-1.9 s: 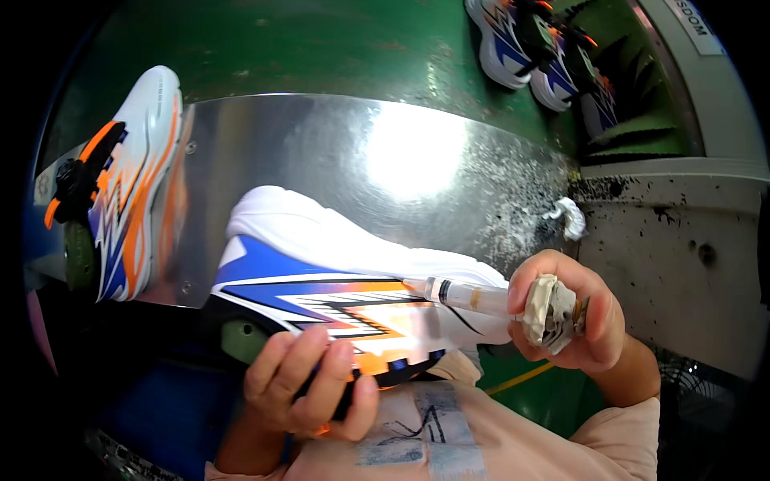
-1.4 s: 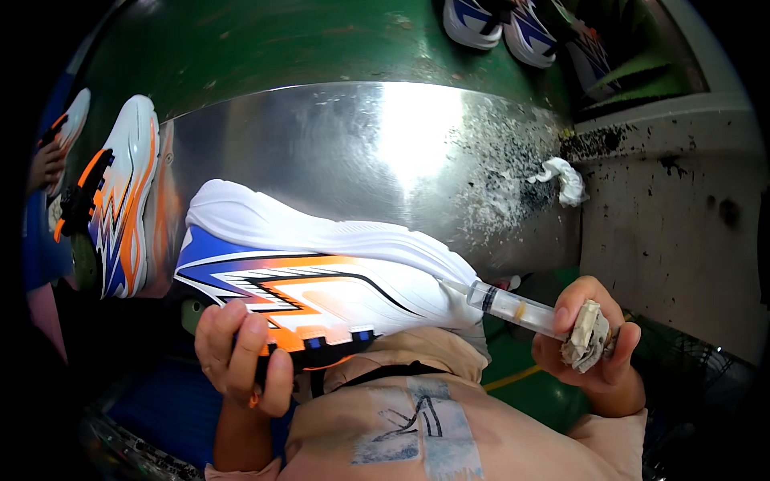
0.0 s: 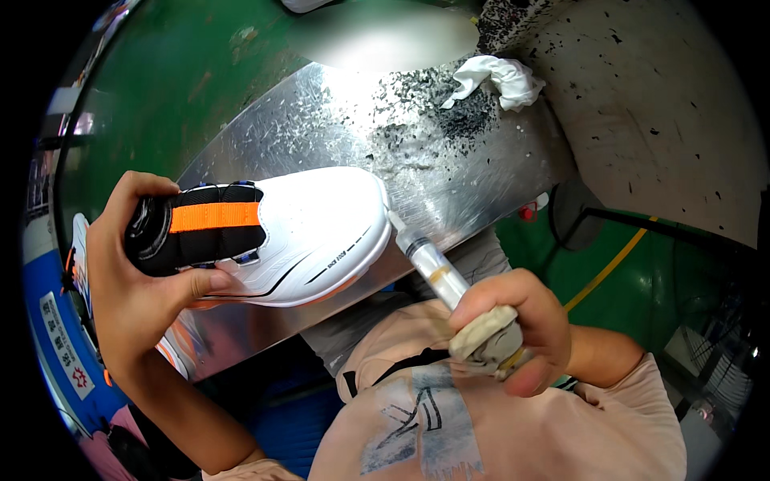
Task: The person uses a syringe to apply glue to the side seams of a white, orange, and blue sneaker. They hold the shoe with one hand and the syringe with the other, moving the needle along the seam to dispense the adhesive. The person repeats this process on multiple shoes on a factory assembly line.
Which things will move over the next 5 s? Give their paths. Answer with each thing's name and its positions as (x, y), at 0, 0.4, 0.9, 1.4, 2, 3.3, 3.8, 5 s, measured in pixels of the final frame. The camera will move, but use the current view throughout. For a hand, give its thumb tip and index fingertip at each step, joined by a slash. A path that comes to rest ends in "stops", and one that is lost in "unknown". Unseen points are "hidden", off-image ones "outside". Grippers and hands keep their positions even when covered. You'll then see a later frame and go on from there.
glue syringe with taped grip: (452, 289) (515, 250) (434, 165) (455, 167) (454, 168) (436, 157) (441, 144) (474, 158)
white, orange and blue sneaker: (265, 238) (242, 219) (206, 7) (225, 4) stops
white, orange and blue sneaker: (79, 247) (79, 247) (79, 247) (94, 258) (93, 277) (209, 217) (194, 290) (249, 301)
left hand: (218, 281)/(171, 196) (193, 238)/(162, 160) (210, 2)/outside (76, 266)/(64, 278) (87, 312)/(92, 311) (286, 307)/(244, 309) (262, 191)/(227, 211) (272, 378)/(237, 347)
right hand: (512, 415)/(451, 301) (551, 385)/(501, 256) (419, 244)/(419, 188) (430, 247)/(440, 193) (426, 248)/(433, 192) (428, 218)/(431, 159) (433, 199)/(430, 149) (481, 194)/(466, 159)

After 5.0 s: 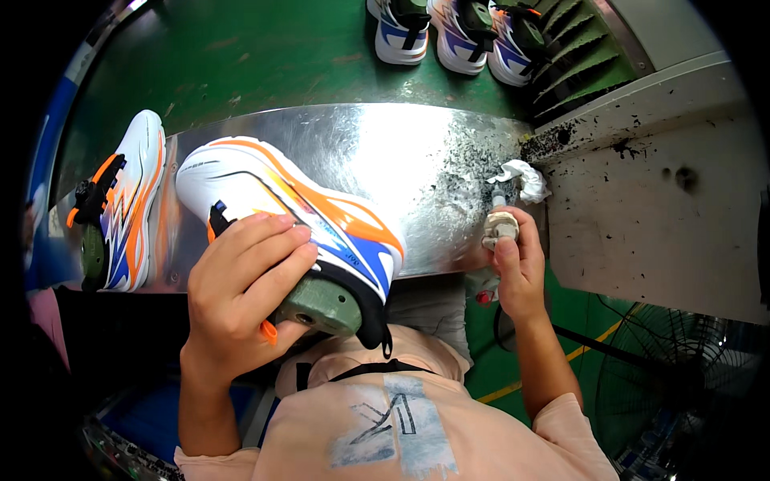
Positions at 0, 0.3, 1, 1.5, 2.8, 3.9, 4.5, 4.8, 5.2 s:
glue syringe with taped grip: (500, 216) (487, 231) (480, 170) (468, 201) (474, 179) (195, 152) (349, 244) (398, 277) (459, 285)
white, orange and blue sneaker: (295, 234) (283, 234) (290, 229) (336, 217) (287, 239) (289, 246) (281, 247) (285, 248) (306, 249)
left hand: (295, 302)/(307, 249) (316, 307)/(315, 265) (324, 297)/(325, 259) (335, 265)/(336, 200) (316, 298)/(322, 283) (336, 340)/(335, 320) (318, 329)/(322, 321) (313, 321)/(318, 311) (305, 299)/(313, 287)
right hand: (498, 237)/(493, 216) (490, 251)/(486, 224) (500, 175)/(475, 161) (443, 240)/(458, 202) (585, 187)/(470, 172) (192, 56)/(202, 146) (439, 245)/(362, 243) (511, 287)/(402, 269) (565, 288)/(459, 284)

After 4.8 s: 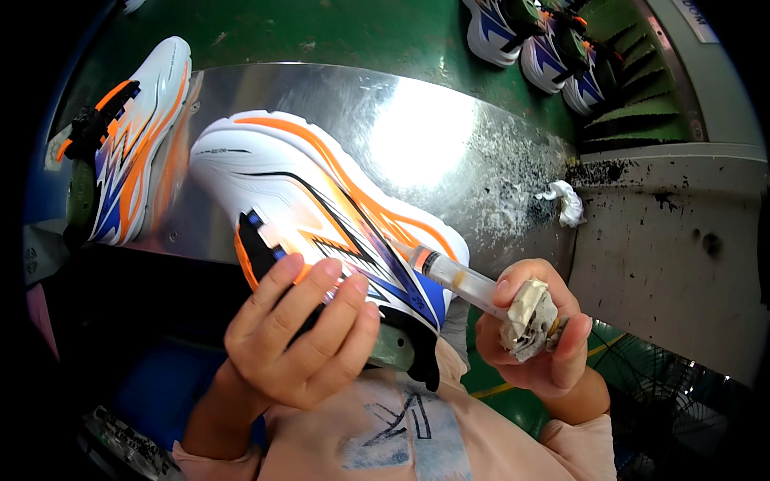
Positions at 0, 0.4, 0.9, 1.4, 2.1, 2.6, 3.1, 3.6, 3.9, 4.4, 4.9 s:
glue syringe with taped grip: (484, 293) (515, 303) (518, 300) (514, 298) (550, 291) (524, 324) (445, 177) (423, 249) (491, 295) (546, 333) (550, 340)
white, orange and blue sneaker: (331, 228) (365, 238) (385, 237) (408, 218) (489, 256) (486, 263) (360, 254) (316, 268) (333, 279) (358, 285) (365, 274)
left hand: (351, 320)/(363, 312) (352, 297)/(368, 285) (339, 296)/(376, 251) (352, 241)/(416, 187) (478, 249)/(503, 165) (504, 225)/(503, 157) (338, 282)/(373, 264) (319, 343)/(323, 344) (303, 350)/(303, 355) (283, 333)/(282, 337) (307, 316)/(292, 290)
right hand: (609, 327)/(475, 281) (611, 323)/(510, 300) (594, 318)/(507, 298) (566, 329)/(496, 294) (577, 339)/(529, 289) (552, 382)/(511, 323) (511, 142)/(456, 160) (562, 219)/(421, 248) (613, 302)/(490, 294) (639, 352)/(545, 337) (615, 365)/(539, 340)

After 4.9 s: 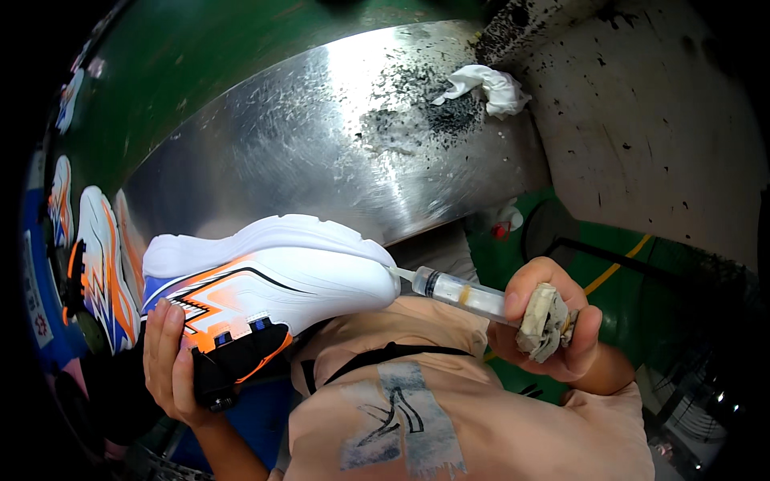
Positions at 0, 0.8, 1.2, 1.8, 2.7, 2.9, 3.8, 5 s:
glue syringe with taped grip: (491, 303) (447, 280) (449, 284) (419, 151) (396, 156) (341, 138) (304, 148) (287, 142)
white, orange and blue sneaker: (259, 295) (268, 218) (254, 196) (194, 198) (198, 203) (198, 198) (191, 201) (203, 203)
left hand: (234, 348)/(180, 344) (212, 264)/(173, 173) (192, 214)/(171, 135) (144, 215)/(113, 195) (159, 220)/(121, 193) (156, 219)/(121, 191) (153, 225)/(117, 196) (147, 224)/(115, 198)
right hand: (619, 321)/(485, 301) (500, 387)/(447, 295) (483, 408)/(453, 297) (416, 210)/(419, 146) (374, 210)/(391, 151) (310, 209)/(335, 128) (277, 213)/(293, 134) (260, 199)/(282, 128)

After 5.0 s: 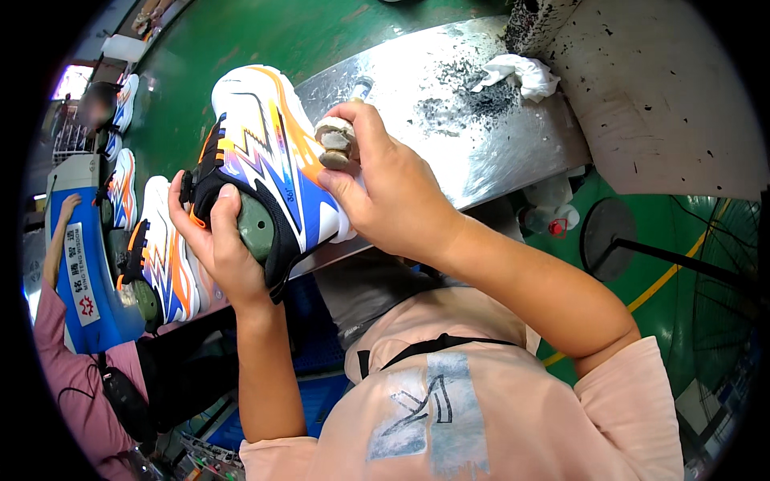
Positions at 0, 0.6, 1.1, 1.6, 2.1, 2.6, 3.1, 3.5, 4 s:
glue syringe with taped grip: (344, 126) (452, 111) (464, 136) (417, 189) (405, 191) (482, 88) (469, 120) (460, 122) (472, 125)
white, orange and blue sneaker: (271, 174) (271, 175) (269, 175) (267, 173) (266, 176) (257, 176) outside outside outside
left hand: (217, 196)/(187, 176) (222, 198)/(187, 183) (220, 197)/(197, 179) (222, 194)/(197, 176) (223, 197)/(196, 181) (215, 209)/(212, 187) outside (280, 76)/(263, 41) (152, 269)/(150, 265)
right hand: (322, 174)/(339, 116) (432, 157)/(444, 108) (451, 181)/(457, 138) (514, 135)/(417, 172) (506, 144)/(404, 187) (480, 130)/(478, 89) (450, 170)/(455, 130) (447, 178)/(448, 136) (460, 173)/(465, 133)

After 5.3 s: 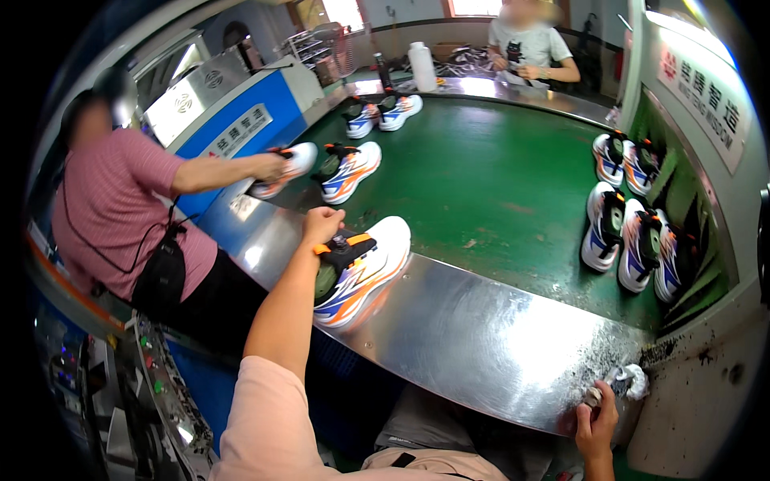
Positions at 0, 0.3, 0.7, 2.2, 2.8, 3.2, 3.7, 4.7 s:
glue syringe with taped grip: (602, 390) (603, 388) (596, 395) (602, 395) (596, 392) (569, 425) (601, 402) (593, 392)
white, orange and blue sneaker: (349, 172) (349, 172) (349, 172) (384, 180) (494, 265) (527, 326) (516, 365) (509, 368)
left hand: (342, 213)/(340, 221) (355, 221)/(352, 228) (346, 224)/(341, 231) (356, 175)/(350, 178) (454, 250)/(439, 249) (466, 343)/(506, 285) (453, 376)/(481, 344) (451, 378)/(486, 357)
right hand: (582, 405)/(596, 387) (584, 403)/(599, 386) (572, 411)/(588, 394) (572, 411)/(594, 393) (568, 407)/(589, 387) (545, 450)/(560, 428) (579, 422)/(595, 400) (566, 411)/(589, 388)

